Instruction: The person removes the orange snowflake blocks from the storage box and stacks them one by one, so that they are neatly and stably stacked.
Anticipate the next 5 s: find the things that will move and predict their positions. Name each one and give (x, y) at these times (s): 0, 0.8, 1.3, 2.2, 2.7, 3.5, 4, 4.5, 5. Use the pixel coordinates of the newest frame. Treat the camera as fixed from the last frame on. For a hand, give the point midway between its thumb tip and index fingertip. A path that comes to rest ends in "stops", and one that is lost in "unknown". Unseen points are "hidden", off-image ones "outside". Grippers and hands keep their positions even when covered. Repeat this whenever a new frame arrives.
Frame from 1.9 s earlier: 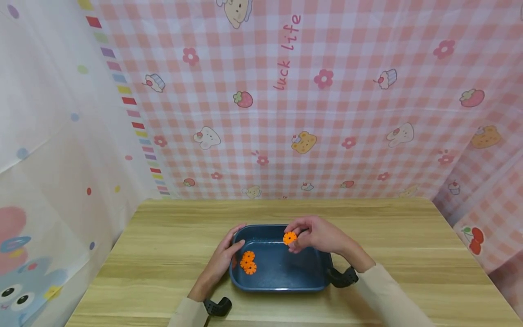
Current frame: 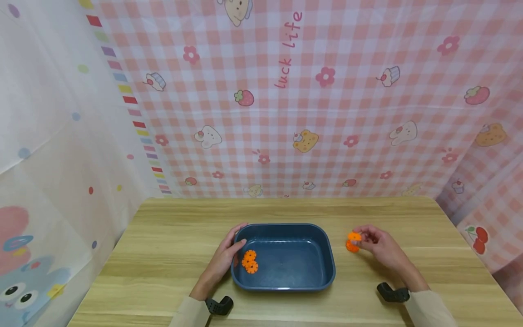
right hand: (348, 233) (347, 239) (347, 240) (345, 232) (307, 218) (258, 246) (252, 250) stops

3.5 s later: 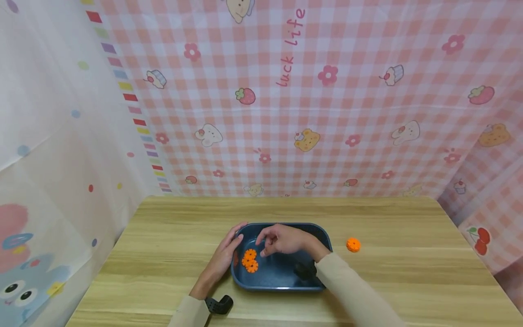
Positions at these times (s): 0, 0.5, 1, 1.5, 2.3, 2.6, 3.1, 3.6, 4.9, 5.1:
orange snowflake block: (250, 254) (250, 254) (250, 254) (250, 255) (253, 258) (252, 259) (254, 257) (265, 244) (303, 234) (313, 231)
right hand: (258, 245) (252, 250) (251, 249) (251, 250) (254, 253) (255, 253) (256, 250) (261, 239) (297, 231) (306, 230)

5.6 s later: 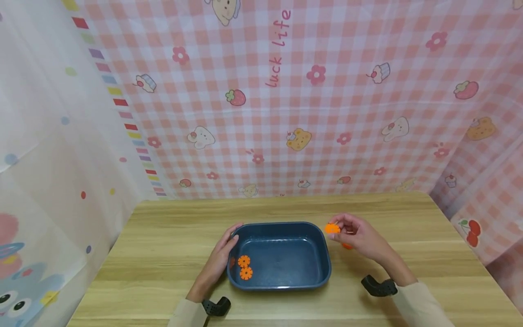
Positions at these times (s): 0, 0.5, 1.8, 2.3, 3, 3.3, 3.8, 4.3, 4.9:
orange snowflake block: (332, 229) (345, 229) (349, 238) stops
right hand: (325, 227) (337, 227) (342, 234) (341, 234) (341, 235) (342, 235) (341, 235) (334, 222) (288, 218)

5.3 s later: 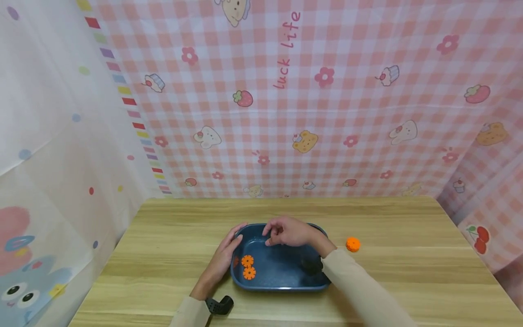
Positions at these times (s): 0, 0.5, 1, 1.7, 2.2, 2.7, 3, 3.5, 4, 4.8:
orange snowflake block: (248, 261) (248, 261) (248, 261) (247, 261) (249, 261) (251, 262) (254, 260) (263, 251) (275, 243) (306, 236)
right hand: (264, 236) (249, 253) (247, 254) (247, 256) (249, 255) (251, 256) (253, 253) (259, 244) (270, 235) (300, 232)

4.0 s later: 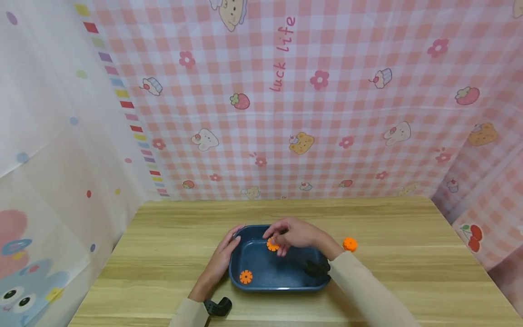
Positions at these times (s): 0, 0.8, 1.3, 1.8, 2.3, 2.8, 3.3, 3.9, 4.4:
orange snowflake block: (273, 243) (303, 236) (325, 231) (344, 228) (351, 234) (352, 239) stops
right hand: (268, 236) (297, 233) (319, 230) (335, 227) (343, 231) (344, 236) stops

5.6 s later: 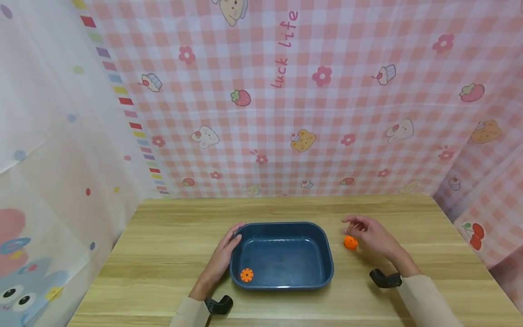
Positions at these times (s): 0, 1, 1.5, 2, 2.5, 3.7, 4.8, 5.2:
orange snowflake block: (247, 275) (247, 275) (247, 275) (247, 275) (247, 274) (252, 274) (254, 268) (260, 260)
right hand: (338, 223) (266, 237) (251, 258) (246, 264) (246, 264) (250, 266) (254, 261) (259, 255)

